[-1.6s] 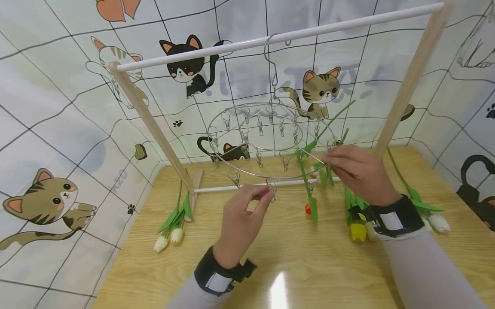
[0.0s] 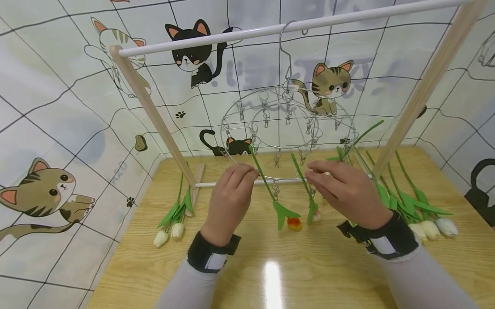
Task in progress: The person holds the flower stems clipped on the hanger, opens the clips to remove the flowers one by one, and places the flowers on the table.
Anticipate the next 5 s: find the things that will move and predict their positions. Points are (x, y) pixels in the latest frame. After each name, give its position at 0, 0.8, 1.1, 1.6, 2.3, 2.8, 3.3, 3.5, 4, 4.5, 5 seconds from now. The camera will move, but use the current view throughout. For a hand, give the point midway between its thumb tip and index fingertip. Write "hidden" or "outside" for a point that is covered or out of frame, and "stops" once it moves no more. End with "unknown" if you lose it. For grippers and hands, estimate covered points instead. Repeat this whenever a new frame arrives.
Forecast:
orange tulip: (273, 197) (273, 197) (273, 197) (273, 197) (259, 197) stops
left hand: (257, 173) (250, 171) (250, 170) (253, 186) (271, 205) (272, 207) stops
right hand: (312, 177) (314, 177) (314, 177) (315, 177) (315, 178) (316, 179) (276, 211) (273, 205) (271, 191) stops

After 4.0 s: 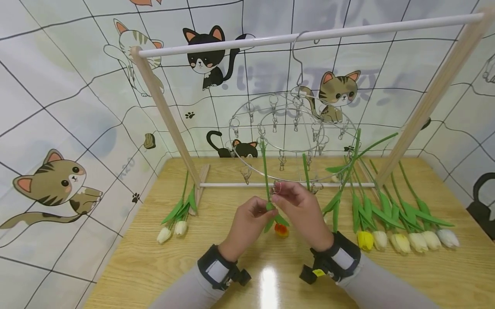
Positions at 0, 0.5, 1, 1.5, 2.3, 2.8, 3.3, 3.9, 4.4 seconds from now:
orange tulip: (268, 197) (269, 197) (270, 197) (270, 196) (269, 197) (253, 193) (215, 182) (172, 176) (164, 186)
left hand: (278, 211) (278, 212) (279, 212) (278, 211) (277, 210) (264, 204) (226, 191) (179, 181) (163, 180)

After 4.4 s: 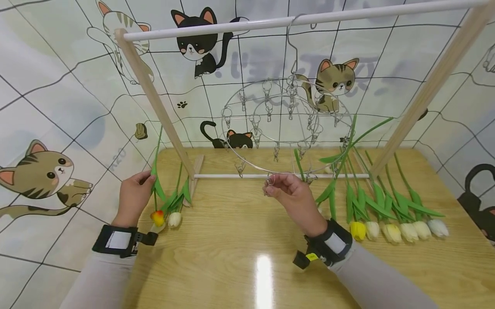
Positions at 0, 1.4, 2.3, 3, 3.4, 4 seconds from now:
orange tulip: (155, 179) (164, 195) (158, 200) stops
left hand: (155, 173) (164, 196) (205, 188) (226, 199) (242, 204) (277, 205)
right hand: (271, 185) (270, 186) (272, 200) (331, 173) (332, 172) (324, 173)

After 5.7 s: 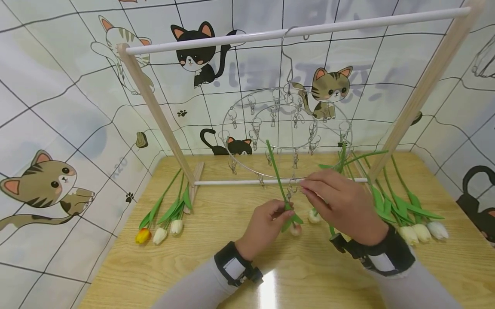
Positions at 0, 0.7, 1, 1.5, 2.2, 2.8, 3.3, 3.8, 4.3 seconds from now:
pale pink tulip: (284, 196) (277, 197) (277, 197) (278, 197) (280, 196) (280, 197) (277, 197) (260, 197) (233, 190)
left hand: (298, 211) (293, 211) (293, 211) (293, 212) (294, 213) (293, 212) (289, 211) (272, 211) (239, 198)
right hand: (304, 188) (288, 194) stops

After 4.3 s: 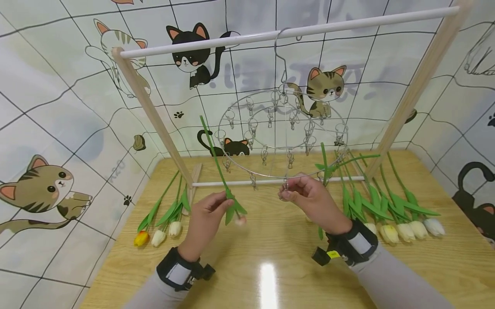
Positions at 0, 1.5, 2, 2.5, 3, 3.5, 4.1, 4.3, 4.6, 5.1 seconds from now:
pale pink tulip: (228, 191) (195, 196) stops
left hand: (236, 199) (196, 194) (197, 195) (203, 182) (254, 182) (273, 179) (269, 177) (265, 175) (258, 174) (246, 167)
right hand: (286, 192) (285, 193) (284, 193) (284, 194) (283, 194) (282, 195) (286, 197) (293, 206) (305, 211) (306, 184)

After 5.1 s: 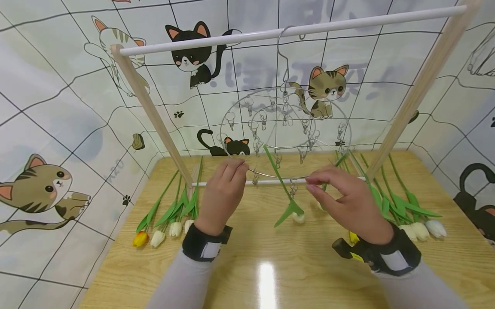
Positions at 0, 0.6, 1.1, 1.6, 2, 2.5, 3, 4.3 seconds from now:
left hand: (248, 167) (245, 165) (254, 175) (286, 206) (299, 207) (298, 208) (296, 210) (294, 213)
right hand: (309, 185) (308, 178) (308, 179) (309, 178) (308, 178) (308, 180) (303, 186) (290, 192)

